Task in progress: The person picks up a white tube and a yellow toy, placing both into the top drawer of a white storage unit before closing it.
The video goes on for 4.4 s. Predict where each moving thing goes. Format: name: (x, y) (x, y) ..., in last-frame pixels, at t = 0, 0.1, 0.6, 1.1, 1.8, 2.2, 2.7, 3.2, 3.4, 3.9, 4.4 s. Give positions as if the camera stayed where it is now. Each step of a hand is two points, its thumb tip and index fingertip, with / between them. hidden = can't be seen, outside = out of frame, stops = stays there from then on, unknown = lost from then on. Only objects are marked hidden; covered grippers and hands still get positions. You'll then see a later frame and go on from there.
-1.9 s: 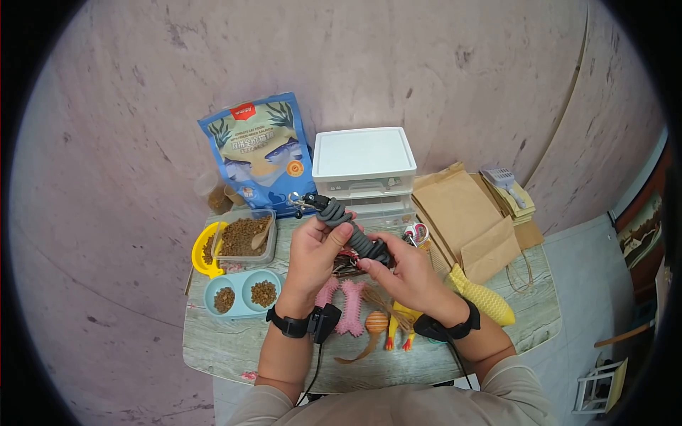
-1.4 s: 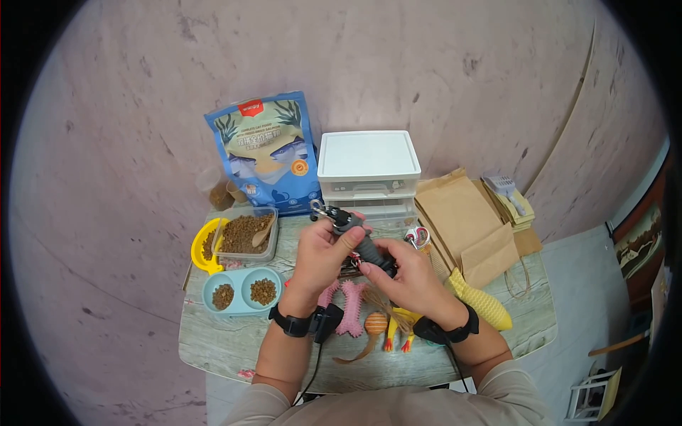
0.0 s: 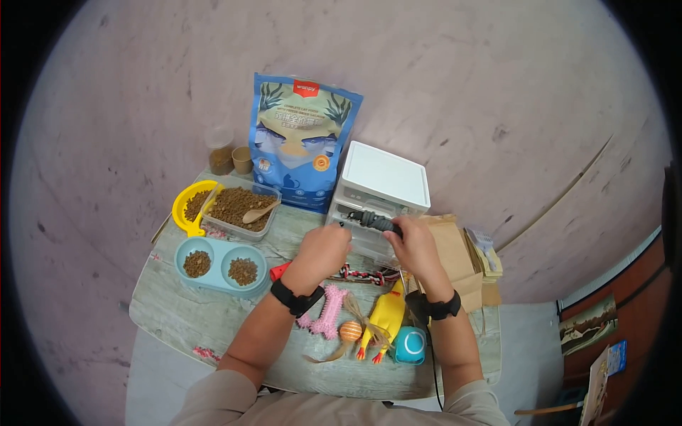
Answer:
gray coiled leash with metal clip: (375, 220) (370, 222) (366, 232) (366, 222) (366, 216) stops
red, black and white rope toy: (363, 276) (363, 276) (363, 276) (363, 276) (363, 276) (355, 277) (360, 276) (401, 242) (408, 253) (424, 257) (415, 255)
left hand: (348, 248)/(344, 244) (349, 249)/(344, 244) (348, 250)/(345, 243) (350, 251)/(345, 244) (351, 249)/(348, 236) (349, 232)/(344, 223) (348, 223)/(343, 219) (379, 248)/(381, 230) (383, 255)/(384, 239) (391, 246)/(387, 246) (394, 264)/(397, 236)
right hand: (389, 234)/(396, 225) (380, 235)/(387, 227) (399, 247)/(405, 241) (393, 243)/(399, 245) (368, 238)/(369, 231) (368, 287)/(367, 278) (370, 286)/(367, 278) (413, 256)/(404, 245) (404, 267)/(401, 244) (401, 265)/(398, 245) (408, 264)/(402, 233)

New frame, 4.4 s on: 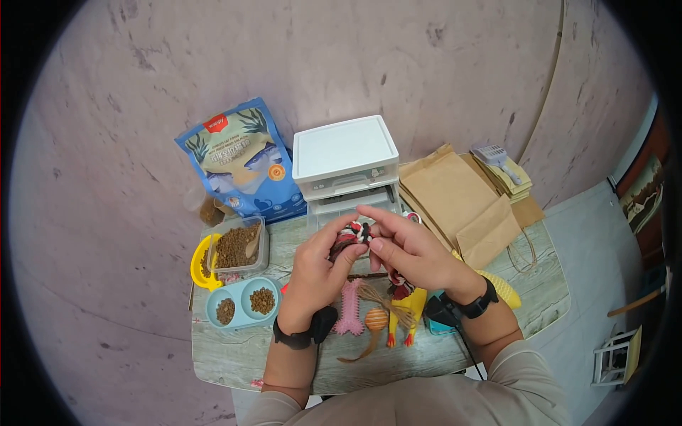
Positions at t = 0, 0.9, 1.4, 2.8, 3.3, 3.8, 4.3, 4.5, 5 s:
red, black and white rope toy: (364, 236) (348, 196) (336, 201) (350, 197) stops
brown chew stick with tassels: (365, 276) (365, 276) (365, 276) (346, 243) (342, 248) (350, 251) (356, 252) (356, 249) (359, 246)
left hand: (363, 248)/(354, 216) (319, 218)/(319, 206) (319, 225)/(317, 220) (335, 231)/(342, 220) (313, 229)/(325, 226) (320, 230)/(329, 229) (322, 229)/(330, 226) stops
right hand: (373, 245)/(357, 210) (382, 199)/(383, 190) (359, 211)/(354, 202) (364, 263)/(355, 261) (362, 263)/(355, 267) (360, 259)/(353, 270) (361, 250)/(354, 260) (362, 251)/(355, 260) (361, 248)/(356, 251)

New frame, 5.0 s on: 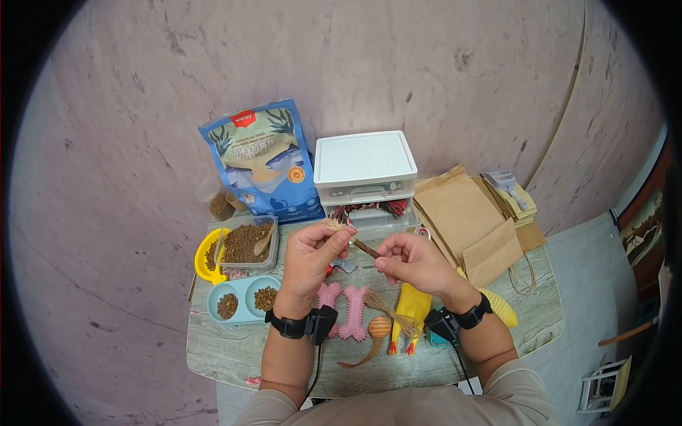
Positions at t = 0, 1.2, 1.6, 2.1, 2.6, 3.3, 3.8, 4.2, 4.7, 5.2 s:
brown chew stick with tassels: (375, 253) (390, 241) (395, 242) (413, 220) (410, 227) (413, 230) (412, 230) (406, 232) (416, 225) (418, 223)
left hand: (348, 235)/(353, 232) (347, 229)/(349, 229) (360, 239)/(369, 246) (364, 235)/(371, 235) (358, 232)/(361, 230) (365, 240)/(363, 234) (365, 241)/(362, 235) (361, 241)/(359, 236) (368, 245)/(366, 241) (370, 249)/(367, 245)
right hand: (377, 255)/(371, 257) (387, 249)/(393, 240) (394, 246)/(391, 235) (430, 213)/(422, 207) (420, 225)/(414, 215) (420, 229)/(413, 224) (418, 224)/(415, 222) (410, 238)/(401, 229) (419, 225)/(415, 219) (419, 223)/(417, 213)

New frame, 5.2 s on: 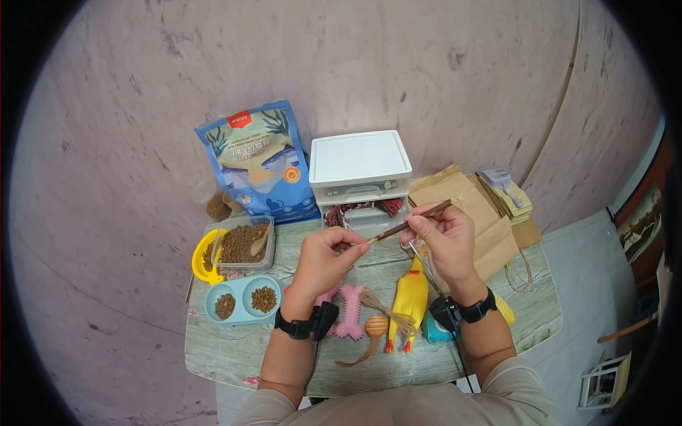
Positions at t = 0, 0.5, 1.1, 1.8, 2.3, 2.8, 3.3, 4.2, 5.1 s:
brown chew stick with tassels: (412, 220) (357, 204) (358, 228) (366, 221) stops
jute twine bundle: (388, 312) (388, 312) (388, 312) (390, 312) (389, 309) (389, 313) (386, 270) (367, 253) (359, 245)
left hand: (366, 248)/(363, 244) (319, 226)/(318, 224) (313, 224)/(311, 224) (315, 221)/(313, 220) (321, 225)/(318, 224) (327, 226)/(325, 227) (334, 230)/(332, 231) (364, 246)/(367, 241) (347, 230)/(353, 230)
right hand: (414, 221)/(411, 211) (365, 211)/(367, 204) (369, 229)/(369, 227) (375, 308)/(385, 298) (380, 311)/(390, 305) (380, 308)/(387, 304) (380, 273)/(384, 272) (370, 260)/(363, 273) (378, 248)/(362, 266)

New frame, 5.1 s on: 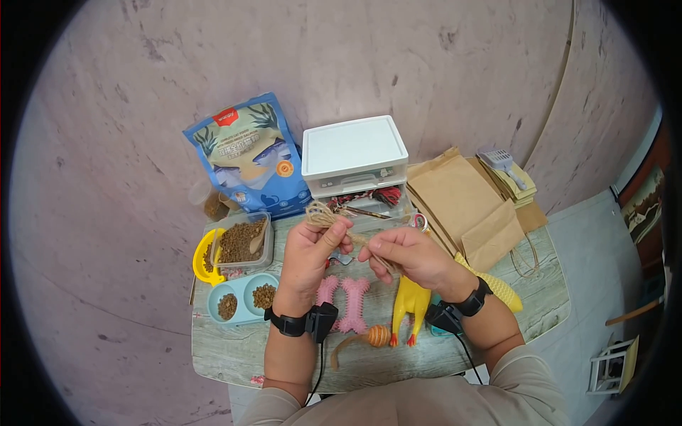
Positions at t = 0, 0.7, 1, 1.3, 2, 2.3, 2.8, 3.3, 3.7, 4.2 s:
jute twine bundle: (356, 237) (356, 241) (357, 239) (359, 222) (363, 220) (372, 218) stops
orange striped ball with feather tail: (378, 335) (378, 335) (378, 335) (378, 335) (378, 335) (378, 335) (376, 334) (381, 234) (381, 232) (384, 228)
left hand: (340, 224)/(347, 223) (341, 228)/(343, 226) (328, 219)/(335, 222) (321, 217)/(327, 216) (332, 222)/(331, 215) (320, 216)/(318, 209) (321, 216)/(319, 210) (362, 234)/(369, 228) (372, 247)/(370, 221) (375, 247)/(367, 216)
right hand: (374, 241)/(359, 260) (372, 249)/(362, 261) (371, 251)/(369, 249) (389, 226)/(385, 220) (390, 227)/(388, 218) (366, 308)/(360, 293) (375, 343)/(373, 327) (382, 246)/(387, 209) (380, 246)/(388, 208) (397, 224)/(391, 202)

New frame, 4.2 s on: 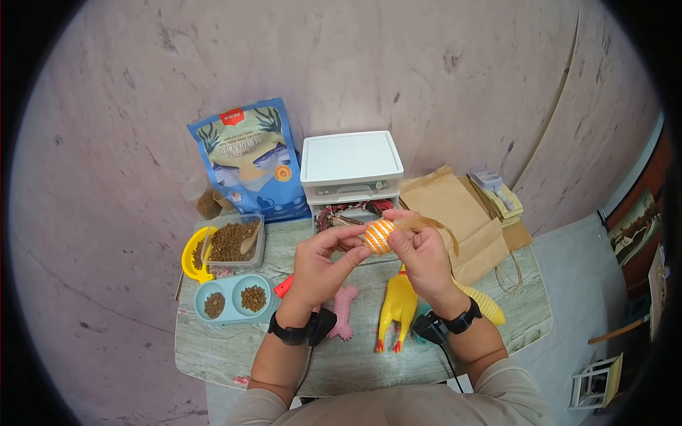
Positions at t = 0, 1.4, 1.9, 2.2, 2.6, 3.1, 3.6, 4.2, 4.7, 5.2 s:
orange striped ball with feather tail: (379, 236) (372, 291) (386, 270) (395, 259) (392, 258) (346, 227) (337, 224) (335, 226) (331, 228) (330, 230)
left hand: (369, 254)/(363, 224) (347, 235)/(351, 238) (317, 218)/(329, 224) (366, 238)/(382, 258) (375, 240)/(399, 264) (351, 227)/(344, 221) (344, 233)/(336, 223) (340, 237)/(341, 229) (325, 231)/(327, 223) (314, 231)/(315, 220)
right hand: (392, 232)/(386, 213) (362, 269)/(355, 279) (381, 246)/(373, 255) (395, 233)/(384, 241) (395, 234)/(384, 238) (397, 223)/(394, 221) (396, 222)/(392, 221) (355, 232)/(366, 234) (358, 243)/(361, 229) (365, 341)/(351, 320)

